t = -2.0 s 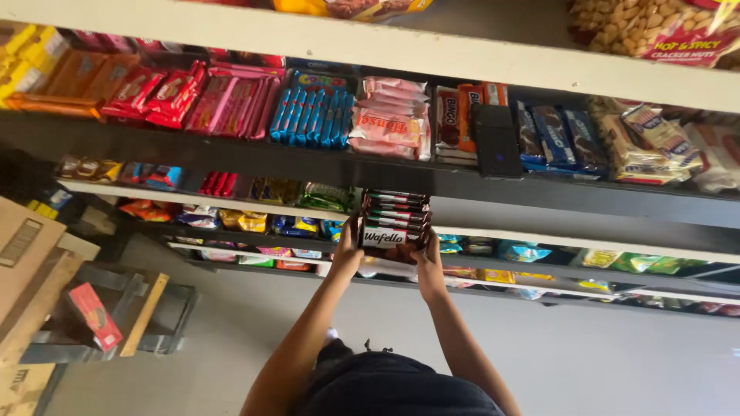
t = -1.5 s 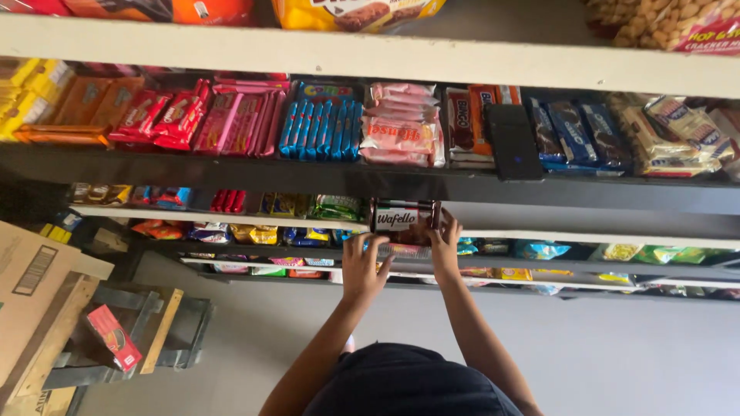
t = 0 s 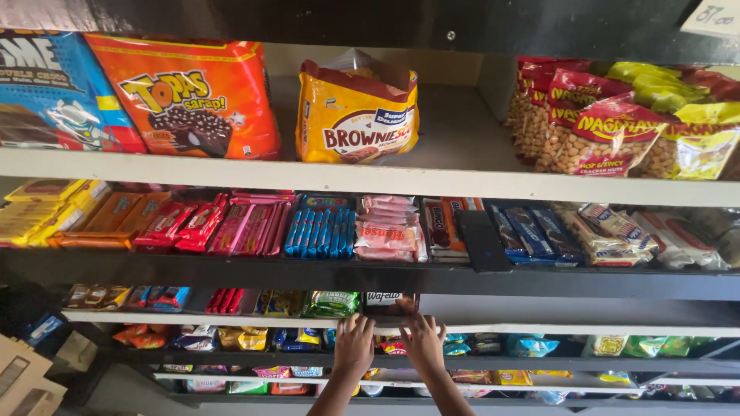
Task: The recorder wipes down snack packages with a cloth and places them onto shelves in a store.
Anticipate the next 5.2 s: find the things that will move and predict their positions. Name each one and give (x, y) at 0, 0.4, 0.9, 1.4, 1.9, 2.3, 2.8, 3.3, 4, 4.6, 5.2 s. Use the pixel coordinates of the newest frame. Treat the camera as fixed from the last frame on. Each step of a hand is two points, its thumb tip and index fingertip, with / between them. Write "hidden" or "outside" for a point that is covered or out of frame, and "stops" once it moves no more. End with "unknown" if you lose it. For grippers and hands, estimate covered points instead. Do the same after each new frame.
left hand: (368, 335)/(371, 320) (378, 365)/(373, 338) outside outside/(265, 408) outside outside outside outside outside outside outside
right hand: (403, 331)/(404, 321) (404, 364)/(408, 333) outside (312, 410)/(301, 398) outside outside outside outside outside outside outside

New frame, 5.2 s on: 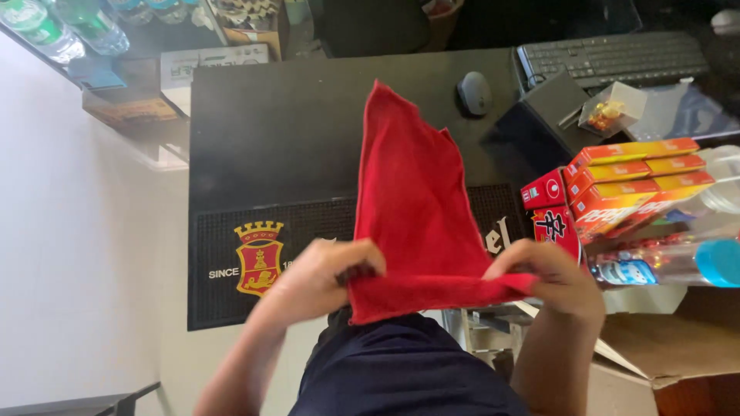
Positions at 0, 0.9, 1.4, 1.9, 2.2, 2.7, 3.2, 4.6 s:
red cloth: (416, 220) (397, 188) (424, 157) (426, 232) (424, 245) (422, 238) (408, 236) (698, 370)
left hand: (347, 287)/(376, 269) (367, 171)/(341, 157) (372, 169)/(357, 137) (363, 241)/(372, 221) (372, 264)/(370, 246) (365, 234)/(354, 205) (398, 245)/(393, 222) (695, 339)/(698, 326)
right hand: (547, 282)/(514, 265) (432, 166)/(455, 147) (481, 179)/(504, 138) (482, 235)/(491, 215) (476, 243)/(477, 226) (384, 280)/(380, 254) (425, 262)/(451, 252) (663, 372)/outside

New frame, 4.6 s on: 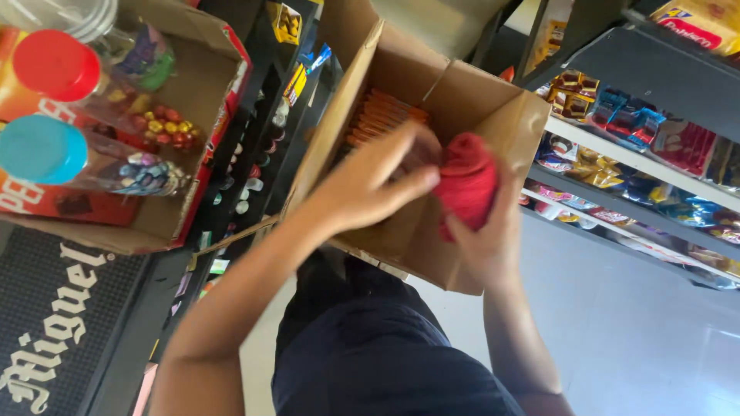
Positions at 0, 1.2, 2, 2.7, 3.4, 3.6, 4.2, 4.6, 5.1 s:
red cloth: (467, 183) (498, 170) (482, 180) (539, 195) (330, 224) (264, 252) (41, 270) (5, 253) (19, 225)
stack of brown Richoco packs: hidden (383, 185) (389, 193) (438, 207) (243, 348) (173, 385) outside outside outside
left hand: (436, 184)/(435, 158) (407, 219)/(437, 194) (399, 229)/(433, 200) (429, 192)/(416, 118) (228, 317)/(180, 235) (157, 338)/(112, 284) outside outside outside
right hand: (447, 211)/(495, 155) (483, 193)/(527, 143) (471, 195)/(513, 159) (537, 206)/(579, 163) (327, 253)/(333, 184) (256, 274)/(241, 212) (43, 292)/(17, 253) outside (13, 233)/outside

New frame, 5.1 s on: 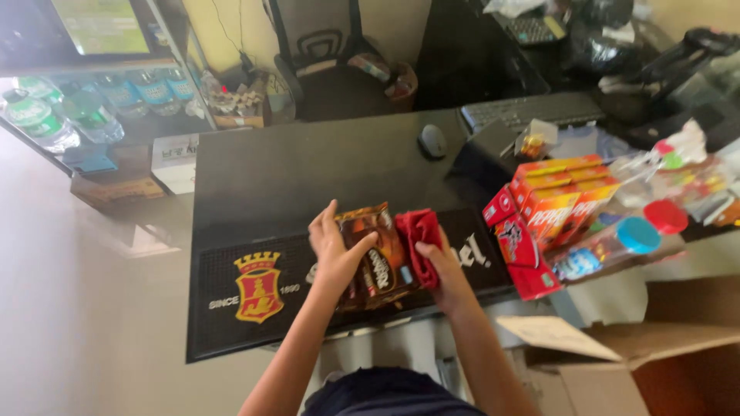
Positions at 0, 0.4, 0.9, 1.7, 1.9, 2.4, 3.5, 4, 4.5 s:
red cloth: (420, 243) (425, 220) (408, 240) (426, 266) (430, 262) (424, 264) (447, 357) (413, 397) (435, 343)
stack of brown Richoco packs: (376, 255) (276, 212) stops
brown Richoco wafer pack: hidden (383, 227) (380, 203) (423, 197) (411, 225) (374, 318) (409, 317) (463, 342) (420, 310)
left hand: (372, 237)/(332, 202) (380, 217)/(338, 209) (385, 204)/(372, 196) (417, 205)/(424, 180) (413, 230)/(431, 211) (409, 256)/(431, 242) (431, 294)/(433, 250) (454, 352)/(489, 308) (401, 348)/(442, 278)
right hand: (422, 246)/(420, 217) (426, 220)/(422, 198) (406, 252)/(399, 204) (416, 281)/(433, 240) (419, 272)/(444, 233) (407, 278)/(445, 245) (435, 353)/(462, 332) (398, 395)/(456, 377) (406, 340)/(454, 312)

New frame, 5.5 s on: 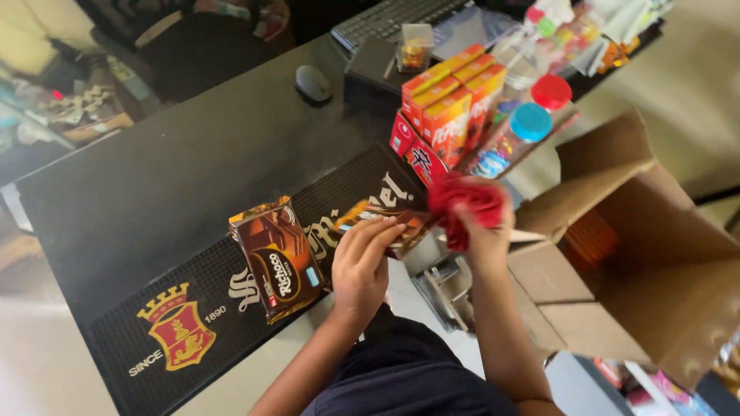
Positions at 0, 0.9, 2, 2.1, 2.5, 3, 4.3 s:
red cloth: (465, 206) (471, 155) (376, 281) (382, 261) (388, 290) (386, 291) (478, 214)
brown Richoco wafer pack: (387, 226) (514, 263) stops
brown Richoco wafer pack: hidden hidden (334, 214) (342, 209) (326, 243) (321, 233) (460, 187)
left hand: (390, 242)/(394, 225) (441, 232)/(434, 201) (331, 235)/(316, 199) (334, 244)/(319, 185) (332, 272)/(295, 189) (337, 247)/(289, 196) (485, 241)/(425, 154)
right hand: (452, 211)/(458, 191) (472, 159)/(485, 132) (361, 308)/(361, 240) (364, 295)/(363, 221) (386, 310)/(374, 240) (369, 287)/(362, 250) (464, 218)/(417, 179)

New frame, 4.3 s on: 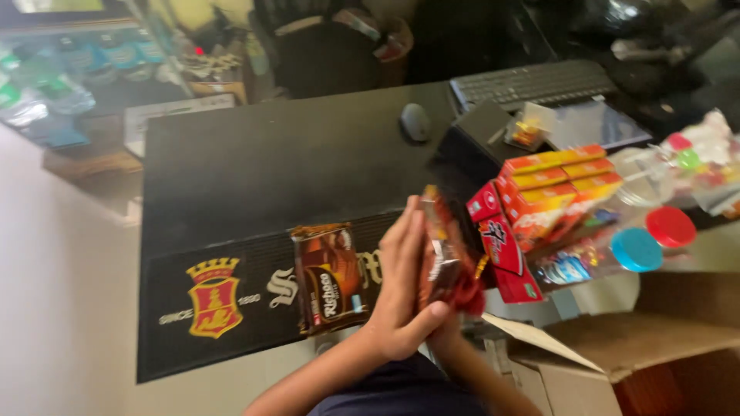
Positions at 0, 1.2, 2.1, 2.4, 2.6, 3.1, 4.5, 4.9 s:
red cloth: (468, 289) (533, 258) (381, 269) (398, 280) (419, 280) (494, 277) (514, 331) (513, 290)
brown Richoco wafer pack: (441, 252) (449, 277) (451, 285) stops
brown Richoco wafer pack: hidden hidden (342, 262) (380, 277) (396, 276) (467, 277) (490, 297) (490, 317)
left hand: (449, 306)/(419, 216) (430, 295)/(436, 267) (352, 263)/(335, 251) (377, 289)/(374, 256) (392, 293)/(386, 252) (460, 312)/(463, 265) (481, 335)/(484, 268) (483, 356)/(475, 276)
right hand: (452, 287)/(424, 241) (579, 278)/(570, 230) (396, 273)/(376, 231) (391, 298)/(401, 237) (412, 302)/(424, 235) (484, 304)/(508, 250) (498, 357)/(520, 286) (496, 324)/(492, 254)

